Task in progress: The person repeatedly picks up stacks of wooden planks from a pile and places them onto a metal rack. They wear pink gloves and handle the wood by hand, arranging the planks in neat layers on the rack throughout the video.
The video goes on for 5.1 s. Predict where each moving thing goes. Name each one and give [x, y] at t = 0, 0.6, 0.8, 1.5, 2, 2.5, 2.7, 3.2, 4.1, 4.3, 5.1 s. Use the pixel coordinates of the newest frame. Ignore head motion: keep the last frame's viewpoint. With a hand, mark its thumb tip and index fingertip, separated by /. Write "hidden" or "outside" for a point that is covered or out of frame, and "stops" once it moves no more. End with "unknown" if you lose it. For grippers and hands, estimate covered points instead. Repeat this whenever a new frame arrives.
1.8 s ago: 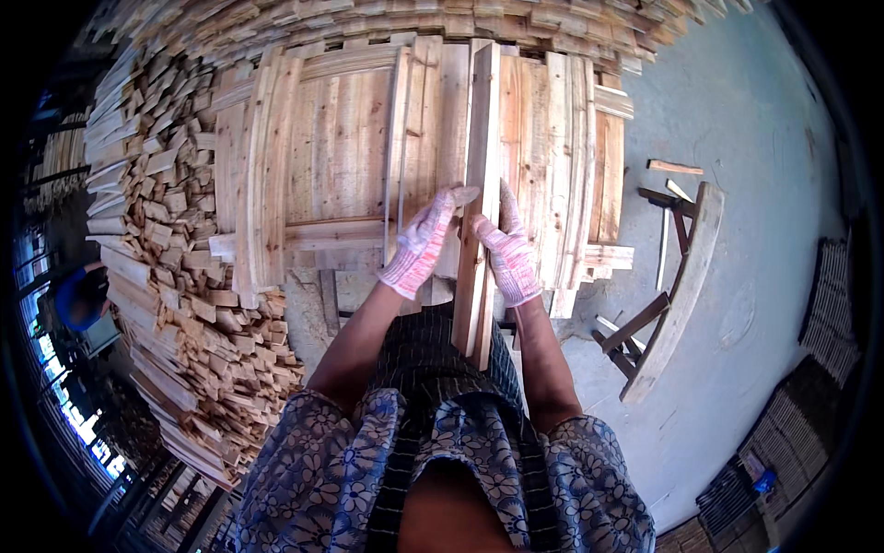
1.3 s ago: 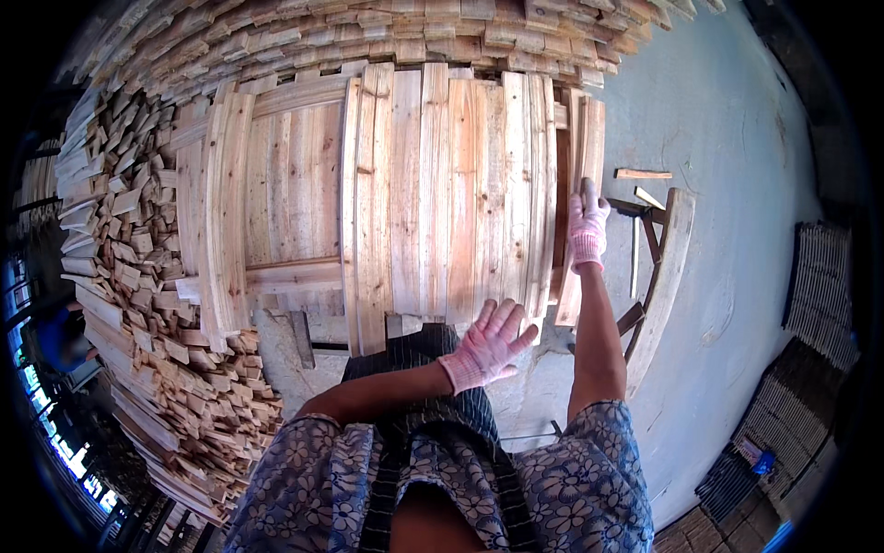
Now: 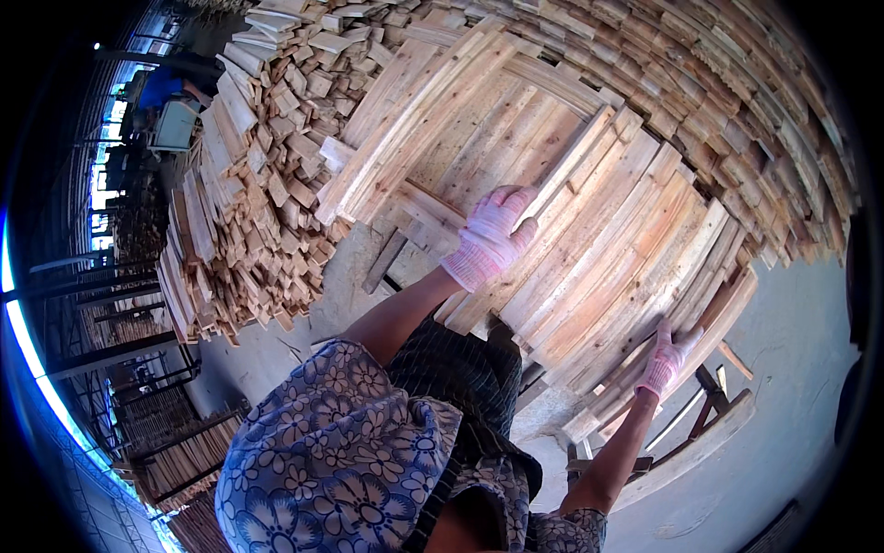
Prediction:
long pale wooden plank: [670, 321] [641, 293] [567, 230] [627, 296] [627, 296] [627, 296] [627, 296] [627, 296] [627, 296] [627, 296] [618, 305]
narrow wooden planks: [421, 124] [413, 131] [466, 155] [544, 213] [531, 214] [531, 214] [531, 214] [531, 214] [531, 214] [531, 214] [545, 212]
flat pale wooden plank: hidden hidden hidden [429, 134] [429, 134] [440, 140] [452, 155] [474, 168] [683, 386] [691, 357] [703, 350]
tan wooden plank: hidden hidden hidden [415, 113] [397, 121] [394, 131] [404, 128] [377, 98] [461, 133] [580, 264] hidden
left hand: [536, 231]/[536, 199] [419, 160]/[421, 129] [462, 200]/[461, 165] [514, 259]/[510, 217] [393, 158]/[370, 135] [419, 181]/[408, 159] [387, 147]/[376, 123] [356, 150]/[353, 114] [431, 191]/[435, 148] [565, 303]/[572, 250] [563, 241]/[542, 188]
right hand: [668, 320]/[699, 330] [609, 299]/[651, 288] [555, 234]/[582, 218] [664, 335]/[690, 326] [701, 341]/[708, 345] [589, 211]/[612, 193] [451, 142]/[515, 125] [470, 148]/[535, 147] [673, 369]/[717, 353] [698, 337]/[718, 328] [616, 283]/[658, 267]

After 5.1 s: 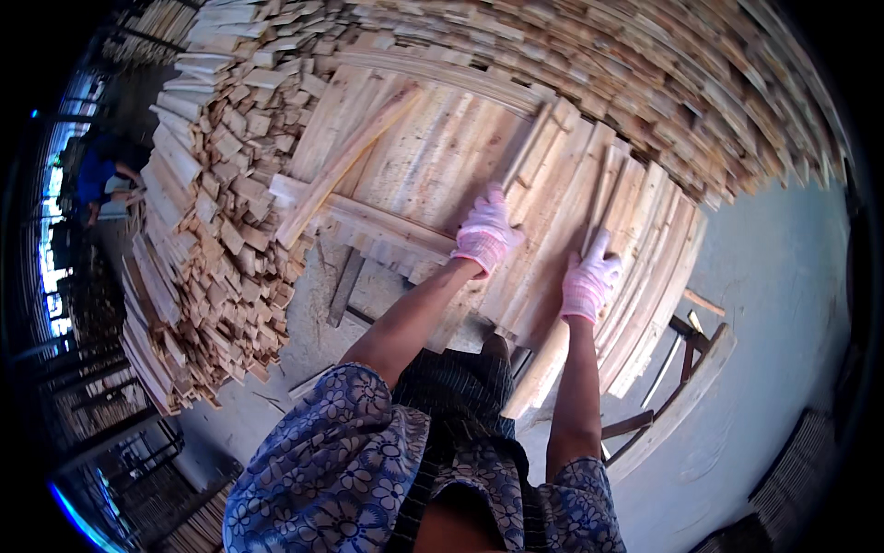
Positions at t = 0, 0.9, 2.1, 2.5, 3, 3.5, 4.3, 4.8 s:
long pale wooden plank: [580, 276] [611, 185] [609, 168] [609, 168] [609, 168] [609, 168] hidden hidden
narrow wooden planks: [497, 207] [429, 307] [533, 352] [512, 347] [563, 325] [511, 324] hidden hidden
flat pale wooden plank: [670, 290] [670, 290] [656, 313] [663, 289] [663, 289] hidden hidden hidden
left hand: [517, 230]/[487, 186] [420, 310]/[426, 300] [534, 347]/[545, 344] [520, 358]/[533, 346] [441, 262]/[455, 269] [337, 303]/[331, 297] [189, 382]/[196, 383] [173, 353]/[191, 346]
right hand: [573, 257]/[609, 234] [595, 181]/[570, 153] [669, 280]/[680, 281] [545, 384]/[538, 342] [568, 334]/[553, 311] [428, 333]/[423, 303] [157, 348]/[153, 308] [150, 308]/[156, 269]

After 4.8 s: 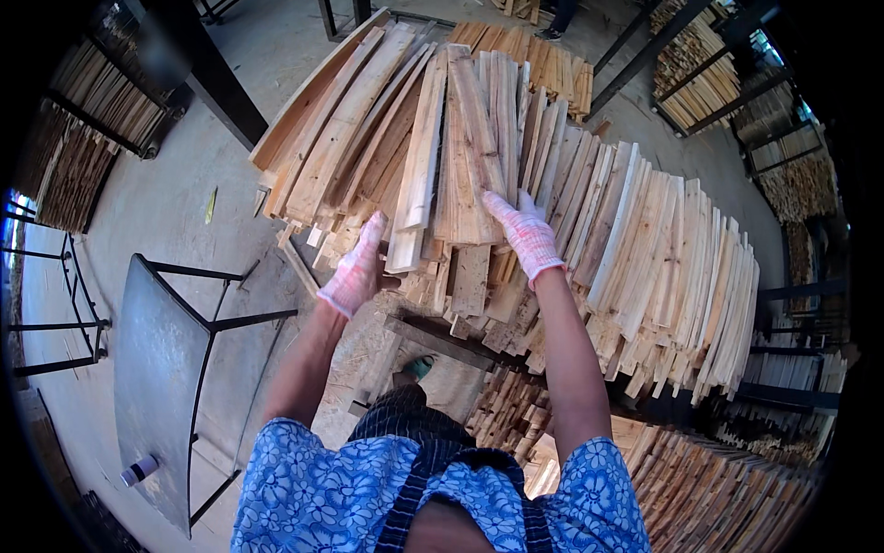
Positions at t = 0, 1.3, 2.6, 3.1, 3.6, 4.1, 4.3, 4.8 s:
large bundle of wooden planks: [453, 159] [434, 276] outside outside outside stops
bunch of long pale planks: hidden hidden hidden [575, 508] [594, 445] [600, 421] [600, 413] [591, 410]
thick pale wooden plank: hidden hidden hidden [543, 537] [553, 505] [581, 469] [580, 477] [582, 499]
left hand: [396, 228]/[393, 228] [371, 294]/[399, 287] outside/[531, 533] [555, 527]/[573, 496] [571, 459]/[584, 429] [587, 434]/[609, 412] [594, 423]/[615, 405] [557, 411]/[592, 403]
right hand: [485, 197]/[530, 192] [470, 334]/[498, 301] outside outside [543, 487]/[550, 508] [570, 446]/[578, 468] [568, 457]/[578, 477] [559, 482]/[574, 494]

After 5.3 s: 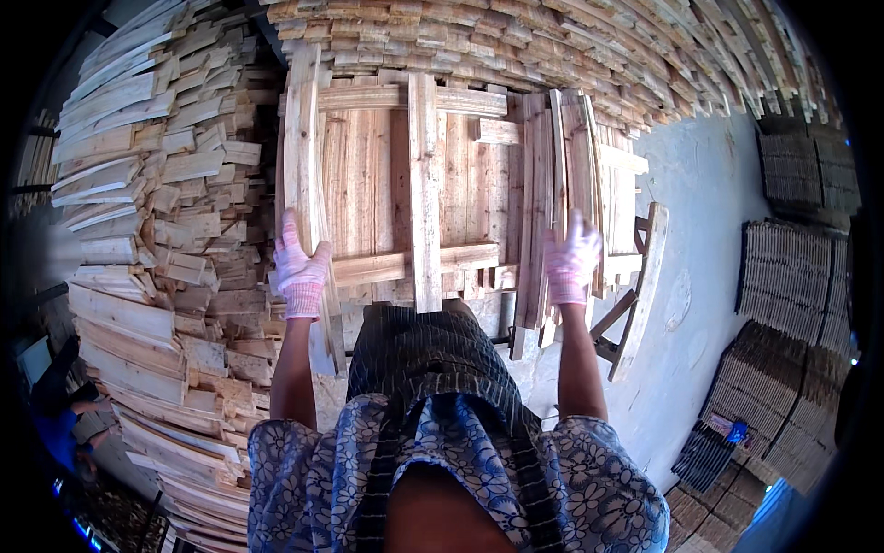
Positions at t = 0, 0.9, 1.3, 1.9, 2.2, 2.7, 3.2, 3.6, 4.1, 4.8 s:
large bundle of wooden planks: [564, 207] [565, 202] [565, 202] [565, 202] [565, 202] [565, 202] [565, 202] [559, 214] [582, 217] [564, 220]
bunch of long pale planks: [304, 207] [300, 198] [291, 197] [292, 184] [296, 173] [293, 171] [284, 177] [269, 194] [269, 194] [273, 217]
long wide pale plank: hidden [304, 186] [304, 186] [304, 186] [304, 186] [304, 186] [304, 186] [304, 186] [304, 186] [287, 221]
brown knotty plank: hidden [497, 205] [481, 199] [342, 216] [342, 212] [336, 199] [337, 187] [336, 204] stops
light knotty plank: hidden hidden hidden hidden hidden hidden hidden hidden [595, 217] [573, 210]
left hand: [325, 246]/[288, 212] [319, 219]/[285, 187] [313, 207]/[282, 180] [294, 189]/[279, 185] [298, 193]/[284, 187] [292, 195]/[277, 189] [275, 194]/[257, 184] [491, 214]/[477, 187] [525, 224]/[495, 190] [307, 236]/[276, 205]
right hand: [545, 233]/[572, 212] [492, 224]/[503, 205] [461, 193]/[490, 164] [345, 180]/[351, 153] [350, 187]/[355, 155] [343, 187]/[349, 156] [341, 192]/[344, 163] [546, 204]/[579, 178] [603, 206]/[610, 191] [557, 229]/[587, 185]

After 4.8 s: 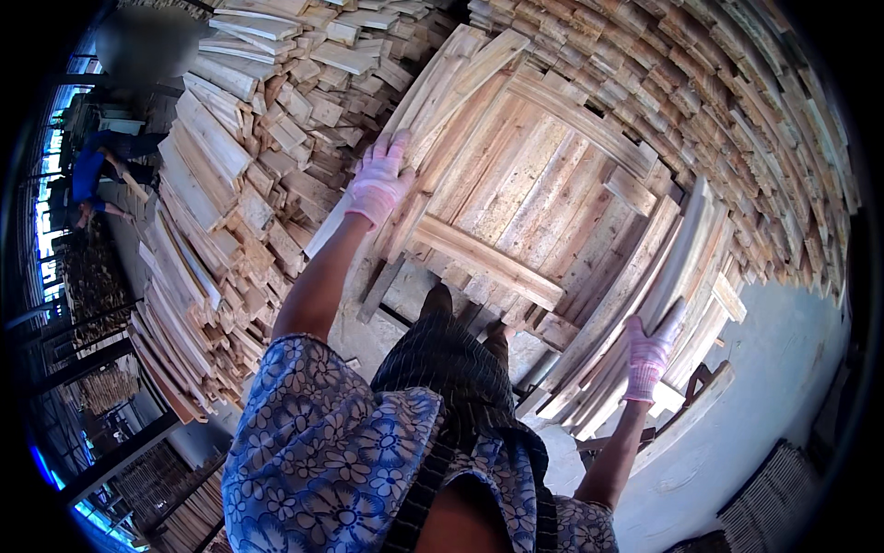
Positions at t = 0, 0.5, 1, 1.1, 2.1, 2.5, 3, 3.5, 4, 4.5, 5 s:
large bundle of wooden planks: [642, 311] [662, 308] [662, 308] [662, 308] [662, 308] [662, 308] [662, 308] [659, 300] hidden hidden hidden
bunch of long pale planks: [394, 138] [421, 136] [404, 133] stops
long wide pale plank: [401, 145] [437, 129] [437, 129] [442, 129] [410, 139] [410, 139] [425, 130] [410, 138] stops
light knotty plank: [656, 304] [512, 188] [475, 166] [475, 166] [475, 166] [475, 166] hidden hidden hidden hidden hidden
pair of tan planks: hidden hidden hidden hidden [520, 207] [531, 204] [467, 164] stops
greyish wooden plank: hidden hidden hidden hidden [659, 301] [603, 246] [494, 181] stops
tan knotty plank: hidden hidden hidden hidden hidden hidden hidden [639, 283] [630, 278] [640, 298] [556, 209]
slim pale planks: hidden hidden hidden hidden hidden hidden hidden [674, 318] [705, 357] [685, 337] [596, 243]
left hand: [412, 171]/[401, 129] [403, 118]/[397, 123] [405, 114]/[395, 97] [462, 157]/[457, 132] [545, 204]/[516, 177] [539, 229]/[544, 182] [429, 167]/[417, 129] [552, 249]/[561, 219] [632, 281]/[619, 253] [644, 302]/[634, 267] [549, 212]/[536, 179]
right hand: [632, 315]/[683, 293] [489, 171]/[542, 157] [605, 258]/[644, 230] [647, 292]/[684, 274] [632, 300]/[676, 278] [581, 239]/[631, 211] [475, 177]/[517, 162] [658, 302]/[688, 288] [685, 340]/[715, 327] [667, 332]/[697, 321] [575, 240]/[625, 227]

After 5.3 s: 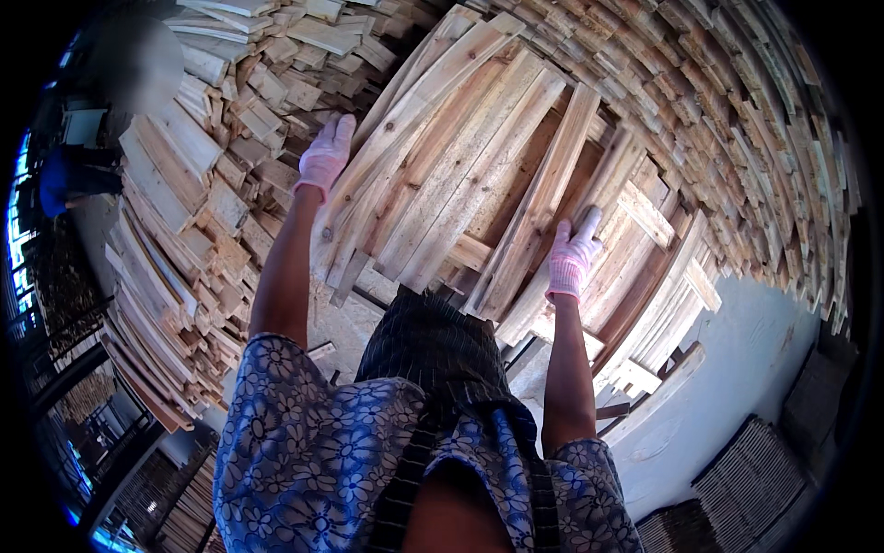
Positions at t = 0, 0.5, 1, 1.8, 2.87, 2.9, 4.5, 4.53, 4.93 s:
slim pale planks: [577, 235] [553, 240] [527, 206] stops
thin wooden plank: hidden [650, 318] [653, 338] [609, 273] hidden hidden [546, 275] [546, 275] hidden
bundle of wide wooden planks: hidden hidden hidden hidden [156, 258] [155, 258] [306, 275] [337, 267] [618, 321]
left hand: [361, 126]/[348, 122] [342, 114]/[338, 126] [476, 261]/[475, 237] [514, 319]/[533, 285] [170, 257]/[161, 277] [171, 259]/[162, 276] [342, 340]/[349, 308] [364, 341]/[370, 303] [601, 339]/[598, 288]
right hand: [559, 218]/[596, 208] [548, 235]/[584, 216] [638, 338]/[664, 325] [587, 239]/[622, 222] [193, 250]/[202, 254] [192, 250]/[202, 253] [349, 347]/[362, 254] [377, 349]/[398, 254] [613, 344]/[643, 329]

